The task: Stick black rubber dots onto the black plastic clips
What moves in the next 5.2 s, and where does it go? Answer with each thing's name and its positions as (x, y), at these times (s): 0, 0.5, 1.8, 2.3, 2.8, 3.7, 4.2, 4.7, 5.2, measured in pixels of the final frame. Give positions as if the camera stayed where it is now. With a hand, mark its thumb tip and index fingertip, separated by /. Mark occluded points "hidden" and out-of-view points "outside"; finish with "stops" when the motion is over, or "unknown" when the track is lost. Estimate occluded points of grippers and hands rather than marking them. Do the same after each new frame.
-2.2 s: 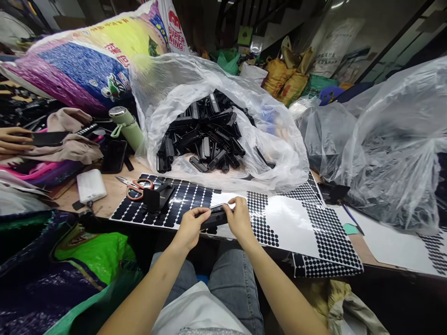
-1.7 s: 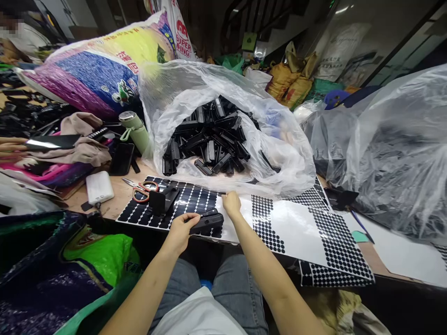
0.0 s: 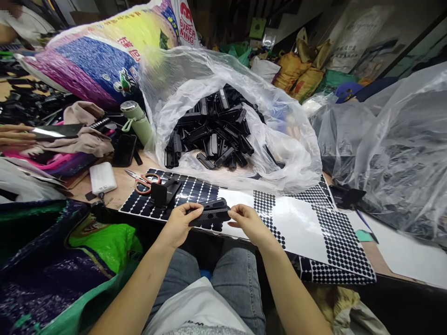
black plastic clip: (211, 215) (213, 214) (218, 212) (205, 191) stops
black plastic clip: (213, 205) (216, 204) (223, 202) (212, 216) stops
black plastic clip: hidden hidden hidden hidden hidden (230, 214) (232, 215) (233, 213) (218, 220)
left hand: (204, 209)/(202, 207) (207, 208)/(205, 206) (213, 206)/(210, 204) (191, 168)/(180, 165) (177, 154)/(174, 153) (233, 205)/(232, 211) (233, 206)/(232, 213) (232, 205)/(230, 212) (219, 213)/(214, 217)
right hand: (227, 211)/(232, 216) (230, 211)/(233, 216) (275, 203)/(275, 205) (274, 204)/(273, 206) (275, 203)/(274, 206) (244, 211)/(244, 217) (245, 213)/(244, 218) (243, 211)/(249, 208) (224, 185)/(229, 182)

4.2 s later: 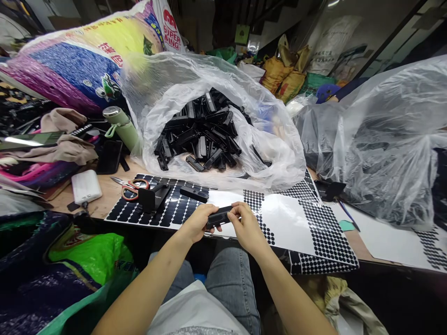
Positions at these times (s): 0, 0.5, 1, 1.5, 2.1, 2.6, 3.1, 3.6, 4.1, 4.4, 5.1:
black plastic clip: (220, 216) (223, 212) (208, 222) (198, 214) (196, 219) (198, 223) (202, 218) (185, 212) stops
black plastic clip: hidden hidden hidden hidden hidden hidden hidden hidden hidden (208, 164) (216, 218)
left hand: (221, 207)/(220, 213) (219, 206)/(218, 213) (208, 214)/(204, 219) (197, 210)/(197, 214) (201, 209)/(205, 213) (205, 212)/(209, 217) (201, 208)/(204, 216) (195, 171)/(192, 172) (201, 160)/(194, 154) (206, 178)/(204, 167) (218, 228)/(224, 212)
right hand: (231, 212)/(231, 218) (230, 211)/(236, 208) (213, 187)/(219, 184) (216, 189)/(217, 188) (204, 217)/(207, 222) (209, 220)/(211, 225) (209, 217)/(215, 215) (217, 212)/(222, 212) (264, 200)/(264, 200) (264, 198)/(262, 198) (226, 215)/(225, 220)

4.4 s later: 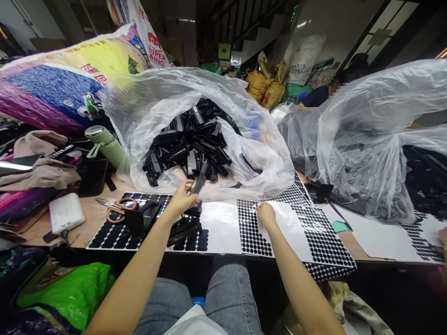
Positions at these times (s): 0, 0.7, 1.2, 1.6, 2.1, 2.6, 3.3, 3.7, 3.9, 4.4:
black plastic clip: (183, 228) (183, 228) (183, 228) (183, 228) (183, 228) (183, 228) (183, 228) (183, 228) (183, 228) (165, 224)
black plastic clip: (185, 234) (185, 234) (185, 234) (185, 234) (185, 234) hidden hidden hidden hidden (174, 235)
black plastic clip: (200, 179) (211, 236) (204, 246) (193, 249) (191, 244) (179, 236) (187, 240) (187, 241) (188, 242) (179, 240)
left hand: (198, 193)/(195, 182) (213, 249)/(218, 228) (201, 256)/(202, 240) (190, 259)/(194, 242) (188, 256)/(191, 237) (179, 244)/(180, 227) (186, 249)/(189, 229) (187, 251)/(190, 230) (188, 251)/(191, 231) (173, 239)/(171, 231)
right hand: (258, 208)/(257, 208) (220, 233)/(220, 238) (208, 203)/(208, 203) (212, 192)/(214, 191) (210, 200)/(210, 200) (206, 200)/(205, 203) (207, 231)/(212, 236) (208, 233)/(212, 238) (208, 234)/(212, 239) (190, 212)/(195, 206)

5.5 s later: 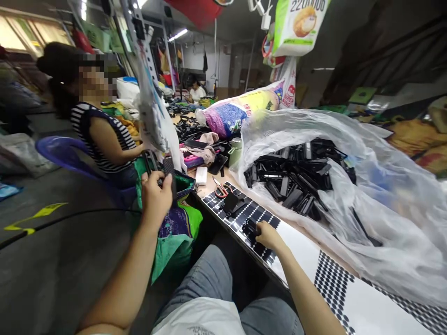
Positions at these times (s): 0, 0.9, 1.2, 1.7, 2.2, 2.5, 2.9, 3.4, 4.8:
black plastic clip: hidden hidden hidden hidden (311, 207) (310, 236) (297, 240) (293, 244) (271, 228)
left hand: (171, 176)/(169, 176) (165, 202)/(166, 191) (280, 199)/(275, 192) (304, 202)/(298, 185) (317, 213)/(307, 209) (306, 227)/(311, 235) (294, 230)/(298, 235) (298, 235)/(301, 244) (269, 218)/(271, 224)
right hand: (260, 238)/(258, 234) (198, 190)/(203, 192) (272, 230)/(273, 237) (352, 290)/(347, 298) (361, 272)/(357, 270) (359, 271)/(357, 273) (341, 254)/(338, 259) (308, 246)/(306, 252) (294, 237)/(292, 242)

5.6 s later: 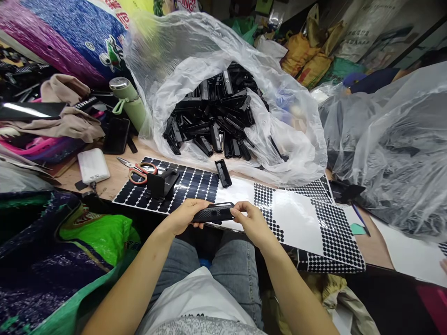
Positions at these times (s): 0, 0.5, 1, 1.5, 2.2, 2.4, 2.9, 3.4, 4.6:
black plastic clip: (213, 213) (218, 211) (221, 194) (225, 201) (213, 191) (213, 194) (213, 194) (212, 195) (225, 205)
left hand: (210, 202)/(217, 207) (213, 199)/(218, 206) (217, 200)/(219, 188) (224, 207)/(227, 194) (210, 198)/(210, 187) (209, 199)/(208, 190) (208, 200)/(208, 191) (208, 201)/(208, 191) (219, 213)/(222, 199)
right hand: (233, 208)/(234, 212) (248, 196)/(252, 195) (277, 184)/(276, 187) (239, 198)/(238, 203) (228, 204)/(230, 203) (222, 212)/(223, 211) (222, 210)/(221, 210) (226, 208)/(225, 210) (246, 201)/(247, 207)

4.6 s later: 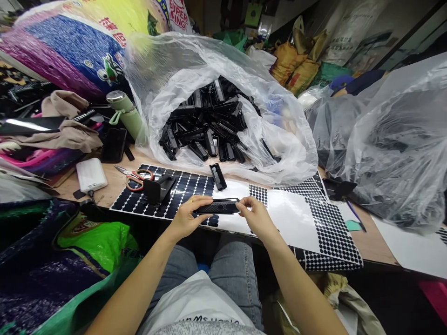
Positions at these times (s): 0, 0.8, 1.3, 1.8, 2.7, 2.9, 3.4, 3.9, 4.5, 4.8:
black plastic clip: (218, 207) (194, 202) (222, 196) (228, 196) (226, 192) (223, 192) (210, 191) (216, 191) (223, 196) (224, 196)
black plastic clip: (218, 177) (217, 180) (218, 205) (223, 205) (218, 204) (215, 202) (211, 200) (212, 201) (216, 207) (217, 207)
left hand: (212, 214)/(214, 201) (186, 199)/(187, 199) (213, 198)/(211, 200) (217, 197)/(215, 199) (218, 199)/(216, 197) (214, 198)/(212, 197) (205, 199)/(203, 195) (205, 198)/(205, 196) (210, 203)/(210, 199) (210, 203)/(210, 199)
right hand: (238, 201)/(239, 207) (225, 182)/(221, 180) (235, 193)/(235, 192) (267, 194)/(266, 194) (229, 201)/(227, 204) (226, 202)/(226, 202) (218, 218)/(217, 216) (232, 204)/(232, 208) stops

